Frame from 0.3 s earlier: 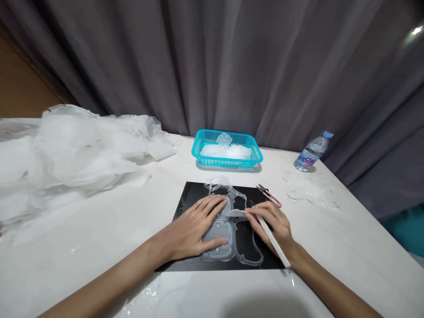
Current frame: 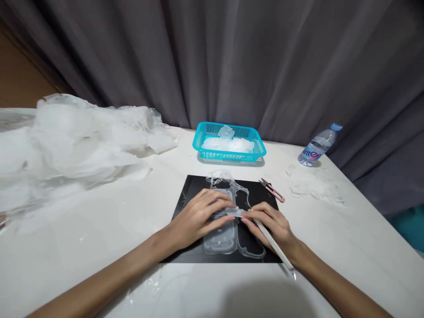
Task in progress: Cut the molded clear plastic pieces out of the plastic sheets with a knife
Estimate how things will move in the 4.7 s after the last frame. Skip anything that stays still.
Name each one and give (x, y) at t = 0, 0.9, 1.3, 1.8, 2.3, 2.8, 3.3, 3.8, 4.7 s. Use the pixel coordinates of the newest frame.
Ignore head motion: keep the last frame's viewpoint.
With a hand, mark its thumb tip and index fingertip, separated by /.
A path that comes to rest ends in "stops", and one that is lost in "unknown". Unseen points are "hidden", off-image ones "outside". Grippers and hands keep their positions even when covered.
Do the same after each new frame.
molded clear plastic piece: (235, 213) (240, 215) (236, 220) (236, 219) (233, 223) (233, 221) (236, 221) (235, 221) (234, 225)
left hand: (231, 219)/(235, 209) (230, 218)/(235, 217) (232, 223)/(238, 217) (231, 222)/(237, 219) (233, 227)/(236, 223) (235, 224)/(236, 219) (235, 223)/(241, 218) (233, 223)/(240, 218) (232, 225)/(236, 225)

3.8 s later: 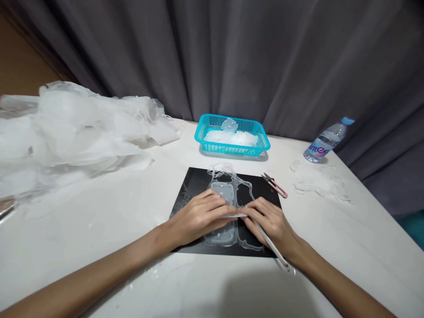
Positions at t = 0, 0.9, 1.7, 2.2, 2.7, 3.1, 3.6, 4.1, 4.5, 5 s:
white craft knife: (270, 244) (270, 243) (267, 242) (271, 243) (271, 246) (275, 244) (272, 226) stops
molded clear plastic piece: (235, 215) (233, 218) (231, 214) (234, 203) (235, 207) (236, 204) (239, 205) stops
left hand: (232, 217)/(239, 212) (230, 218)/(235, 218) (228, 216)/(237, 217) (233, 207)/(230, 196) (238, 213)/(236, 209) (239, 216)/(240, 212) (236, 217)/(239, 211) (235, 219)/(236, 210) (236, 220)/(236, 212) (233, 218)/(236, 217)
right hand: (246, 215)/(239, 213) (246, 215)/(239, 214) (245, 216)/(240, 212) (247, 215)/(242, 212) (246, 215)/(243, 213) (250, 213)/(245, 211) (248, 213)/(253, 195) (246, 215)/(245, 196) (247, 214)/(246, 201) (250, 210)/(249, 203)

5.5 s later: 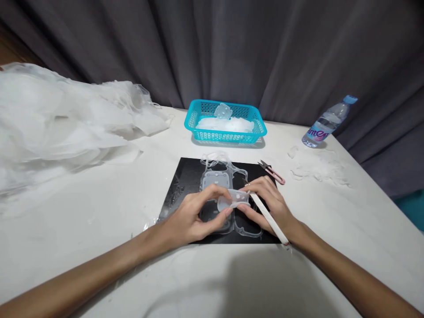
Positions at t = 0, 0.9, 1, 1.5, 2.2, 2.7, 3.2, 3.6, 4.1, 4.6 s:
left hand: (228, 210)/(231, 201) (229, 211)/(229, 197) (227, 210)/(227, 196) (226, 212)/(226, 192) stops

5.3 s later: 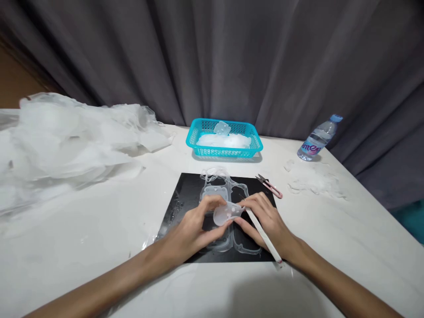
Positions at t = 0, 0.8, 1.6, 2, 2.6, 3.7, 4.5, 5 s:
white craft knife: (262, 234) (262, 235) (265, 240) (275, 251) (274, 246) (261, 232) (258, 235) (260, 238)
molded clear plastic piece: (227, 212) (228, 212) (230, 209) (233, 211) (233, 206) (232, 204) (231, 215) (229, 216)
left hand: (224, 224)/(223, 207) (225, 223)/(225, 206) (230, 220)/(224, 214) (231, 226)/(228, 222) (227, 221)/(225, 223) (228, 220)/(225, 195) (230, 226)/(232, 208) (228, 227)/(231, 213)
right hand: (239, 218)/(237, 208) (238, 218)/(236, 208) (242, 221)/(242, 207) (251, 220)/(244, 217) (253, 216)/(250, 210) (245, 210)/(248, 198) (240, 216)/(239, 199) (239, 217)/(240, 207)

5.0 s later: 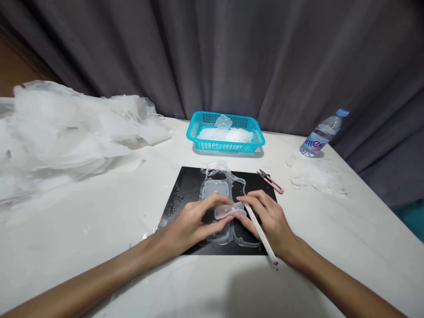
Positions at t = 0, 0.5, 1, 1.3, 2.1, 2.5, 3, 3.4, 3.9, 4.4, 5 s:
white craft knife: (260, 232) (259, 234) (263, 234) (266, 233) (267, 234) (267, 232) (266, 231) (267, 235) (266, 239) (267, 240) (265, 242)
molded clear plastic piece: (229, 210) (228, 212) (228, 211) (231, 210) (228, 205) (235, 206) (232, 208) (233, 212) (232, 214) (232, 213) (228, 219)
left hand: (227, 220)/(231, 207) (225, 218)/(228, 208) (227, 220)/(227, 206) (225, 222)/(228, 205) (221, 212)/(223, 199) (221, 212)/(225, 208) (226, 213)/(225, 209) (225, 214)/(224, 215) (227, 220)/(236, 218) (227, 220)/(232, 215) (225, 224)/(223, 226)
right hand: (238, 211)/(240, 201) (237, 217)/(237, 201) (240, 212)/(240, 202) (246, 210)/(244, 197) (249, 207)/(241, 202) (251, 204)/(241, 201) (249, 205)/(242, 201) (244, 211)/(243, 207) (243, 213)/(238, 210) (242, 213)/(238, 211) (240, 217)/(238, 217)

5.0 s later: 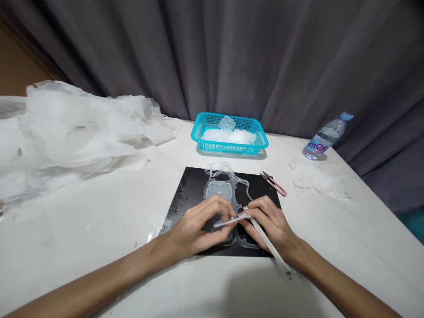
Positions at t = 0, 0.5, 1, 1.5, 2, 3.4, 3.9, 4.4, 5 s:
white craft knife: (269, 244) (270, 250) (280, 260) (269, 224) (254, 146) (253, 215) (249, 221) (253, 228) (253, 221)
molded clear plastic piece: (233, 220) (228, 227) (241, 224) (239, 191) (246, 124) hidden hidden hidden hidden
left hand: (230, 225)/(228, 226) (231, 232)/(233, 227) (229, 226)/(235, 224) (217, 209)/(221, 179) (218, 217)/(224, 187) (223, 223)/(230, 185) stops
right hand: (245, 218)/(242, 218) (245, 222)/(240, 221) (249, 229)/(249, 223) (252, 198)/(249, 199) (245, 128)/(245, 127) (229, 213)/(224, 214) (229, 217)/(222, 216) (229, 218)/(223, 216) (231, 218)/(225, 214)

